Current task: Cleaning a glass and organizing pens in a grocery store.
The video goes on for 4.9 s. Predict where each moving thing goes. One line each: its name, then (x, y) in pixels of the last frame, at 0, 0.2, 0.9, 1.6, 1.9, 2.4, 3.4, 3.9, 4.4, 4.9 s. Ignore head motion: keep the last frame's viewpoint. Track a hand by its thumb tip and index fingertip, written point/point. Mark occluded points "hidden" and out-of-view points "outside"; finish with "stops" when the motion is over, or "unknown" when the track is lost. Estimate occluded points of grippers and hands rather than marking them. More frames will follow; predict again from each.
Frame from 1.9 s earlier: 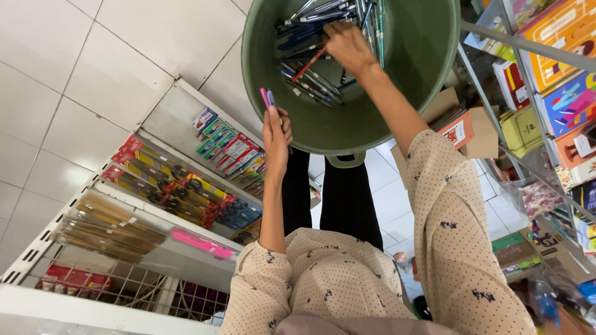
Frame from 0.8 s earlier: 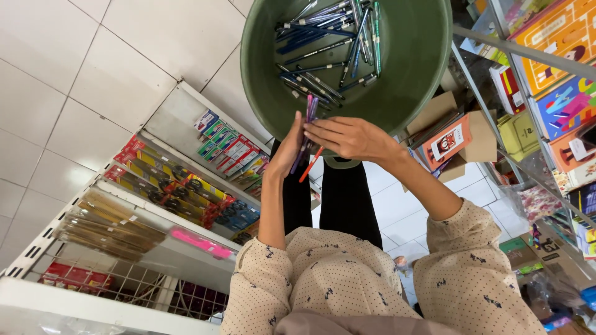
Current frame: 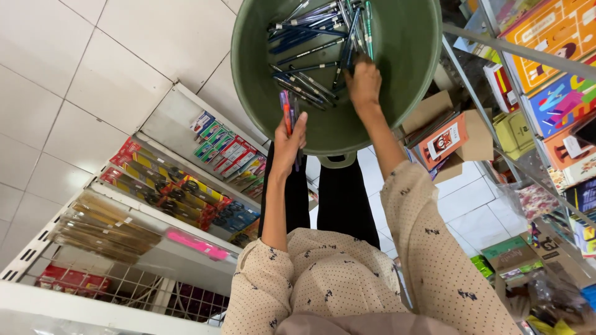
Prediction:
bunch of colorful pens: (291, 123) (290, 122) (300, 132) (292, 128) (289, 125) (276, 130) (275, 125) (316, 130) (420, 187) outside
blue pen: (350, 39) (356, 46) (315, 131) (298, 122) (293, 119) (283, 125) (282, 120) hidden hidden hidden
left hand: (305, 116)/(304, 119) (300, 116)/(302, 115) (318, 127)/(315, 121) (301, 118)/(302, 115) (302, 118)/(293, 108) (284, 112)/(284, 125) (283, 113)/(287, 120) (324, 122)/(330, 129) (436, 190)/(423, 190) outside
right hand: (346, 71)/(357, 65) (355, 75)/(365, 70) (362, 72)/(362, 70) (362, 65)/(369, 62) (321, 128)/(323, 121) (318, 102)/(320, 95) (334, 96)/(334, 91) (332, 125)/(342, 99) (482, 159)/(458, 136) outside

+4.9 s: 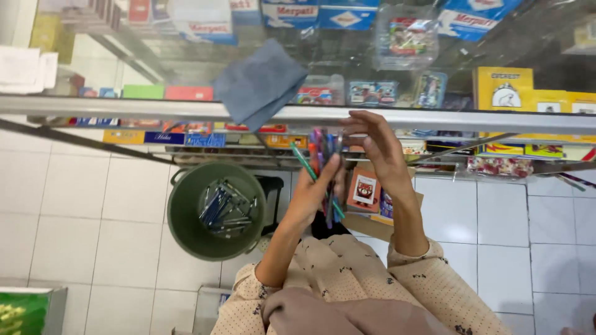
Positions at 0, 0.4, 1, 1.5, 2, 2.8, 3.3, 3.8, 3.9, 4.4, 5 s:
bunch of colorful pens: (325, 175) (390, 108) (406, 71) (409, 38) (329, 18) (326, 15) (326, 15) (337, 22) (338, 21) (349, 12) (348, 26)
blue pen: hidden hidden (433, 52) (446, 21) outside outside outside outside outside (408, 38) outside
left hand: (339, 161)/(343, 168) (401, 94)/(410, 83) (422, 59)/(424, 57) (409, 18)/(415, 18) outside/(342, 2) outside/(340, 3) outside/(341, 3) outside/(355, 7) outside/(356, 7) outside outside/(361, 12)
right hand: (360, 143)/(348, 120) (405, 126)/(406, 104) (423, 80)/(428, 68) (424, 48)/(432, 39) outside outside outside outside outside (436, 30)/(435, 10) outside

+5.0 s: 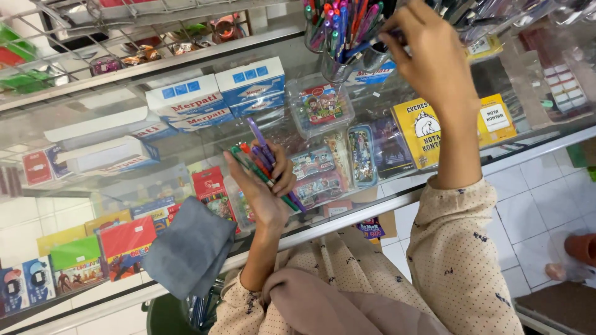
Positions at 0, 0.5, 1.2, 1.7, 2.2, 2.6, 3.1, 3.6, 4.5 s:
bunch of colorful pens: (266, 170) (266, 167) (277, 175) (283, 180) (323, 123) (325, 125) outside outside outside
blue pen: (371, 43) (348, 55) (366, 42) (366, 42) (366, 42) (366, 42) (366, 42) hidden hidden
left hand: (224, 156)/(274, 152) (231, 151)/(280, 167) (283, 183)/(296, 176) (261, 166)/(296, 170) (327, 158)/(318, 156) (318, 159)/(311, 157) (234, 143)/(234, 136) (258, 142)/(253, 139) (257, 141)/(251, 142)
right hand: (385, 40)/(393, 34) (354, 47)/(364, 39) (277, 201)/(271, 200) (283, 167)/(282, 163) (337, 92)/(329, 78) (321, 120)/(322, 113) outside outside unknown

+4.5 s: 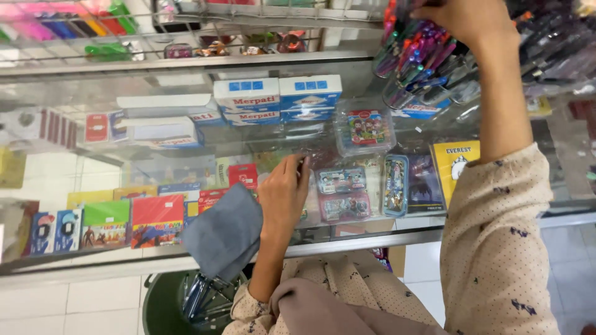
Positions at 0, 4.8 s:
left hand: (308, 161)/(302, 161) outside

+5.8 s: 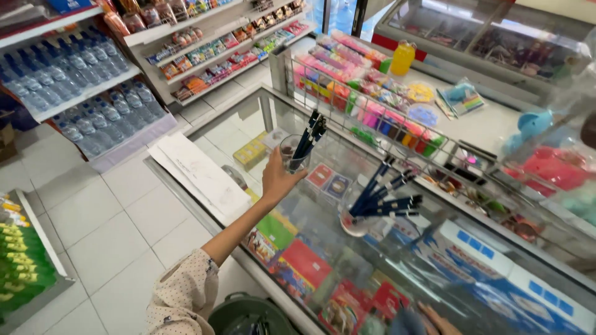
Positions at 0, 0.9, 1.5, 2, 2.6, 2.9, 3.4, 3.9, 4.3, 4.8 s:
blue-gray cloth: (408, 323) outside outside outside outside outside outside outside stops
clear drinking glass: (294, 154) outside outside outside outside outside outside outside outside outside
bunch of dark pencils: (306, 141) (404, 332) outside outside (368, 282) (355, 287) (362, 293) (364, 299) (350, 297) (350, 297)
left hand: (306, 170)/(288, 149) outside/(375, 324) outside outside (385, 282)/(370, 274) (371, 283)/(371, 272) (388, 296)/(384, 276) (397, 285)/(385, 277) (391, 299)/(406, 286) outside/(436, 330)
right hand: outside/(420, 309) outside outside outside outside outside outside outside outside outside

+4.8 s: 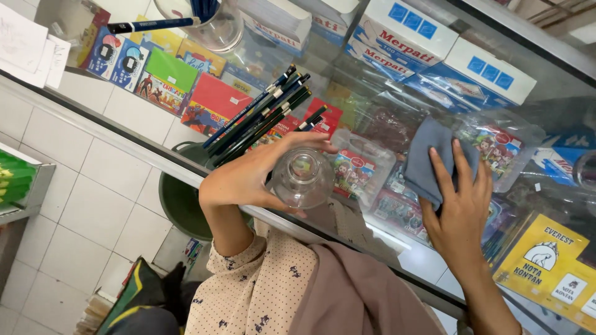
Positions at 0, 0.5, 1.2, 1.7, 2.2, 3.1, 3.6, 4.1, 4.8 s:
blue-gray cloth: (438, 159) (440, 161) (480, 177) (403, 219) (423, 226) (387, 240) outside outside outside
clear drinking glass: (303, 177) (304, 178) (346, 197) (385, 224) (426, 266) (384, 314) (372, 313) (391, 314) hidden
left hand: (301, 223)/(326, 133) (303, 208)/(329, 146) (348, 213)/(359, 169) (384, 229)/(441, 247) (437, 288)/(477, 321) outside/(429, 301) outside/(397, 296) outside/(422, 332) outside/(421, 329)
right hand: (422, 195)/(433, 153) (420, 198)/(435, 154) (499, 191)/(489, 171) (415, 248)/(411, 240) (409, 236)/(425, 209) (419, 258)/(409, 221) outside outside outside

